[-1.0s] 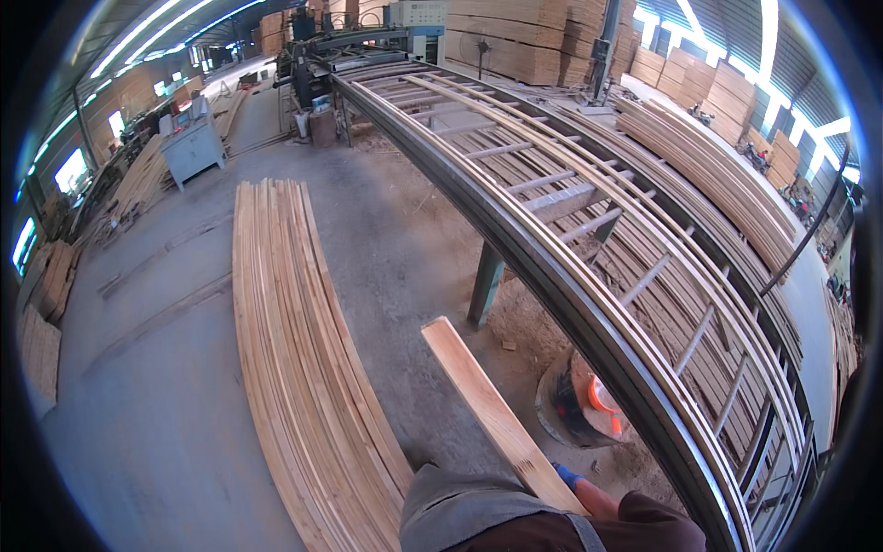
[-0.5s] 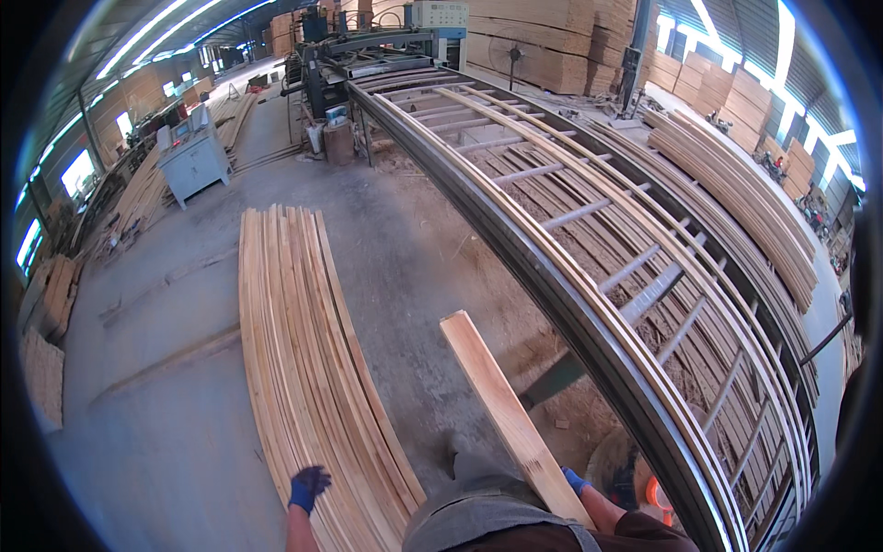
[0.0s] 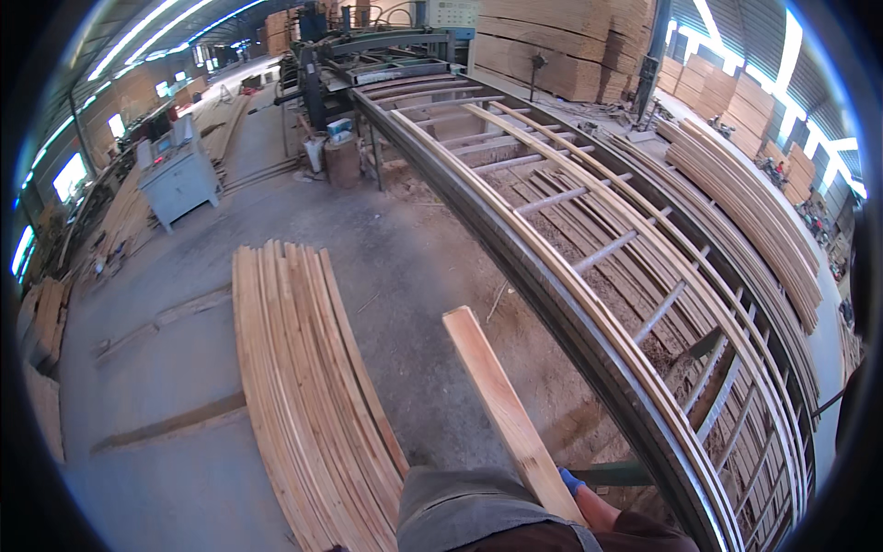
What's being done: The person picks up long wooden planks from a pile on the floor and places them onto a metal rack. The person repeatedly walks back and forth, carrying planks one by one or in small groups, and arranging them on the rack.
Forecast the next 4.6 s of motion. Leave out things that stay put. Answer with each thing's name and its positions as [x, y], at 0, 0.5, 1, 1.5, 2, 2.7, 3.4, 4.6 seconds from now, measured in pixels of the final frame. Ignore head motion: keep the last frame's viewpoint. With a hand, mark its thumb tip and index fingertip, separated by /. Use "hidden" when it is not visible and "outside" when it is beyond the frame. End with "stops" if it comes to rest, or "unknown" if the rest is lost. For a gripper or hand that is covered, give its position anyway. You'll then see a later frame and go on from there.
bundle of long wooden planks: [524, 435] [457, 322] [426, 246] [427, 161] [444, 150] [429, 142] [419, 138] [464, 129]
left hand: [338, 537]/[348, 544] [402, 286]/[417, 304] [402, 229]/[417, 234] [419, 145]/[431, 145] [442, 136]/[454, 137] [428, 136]/[438, 137] [413, 142]/[424, 144] [427, 117]/[428, 129]
right hand: [539, 466]/[532, 470] [473, 344]/[466, 354] [446, 260]/[438, 279] [470, 187]/[469, 209] [495, 171]/[497, 190] [469, 145]/[471, 161] [457, 131]/[460, 138] [485, 130]/[491, 132]

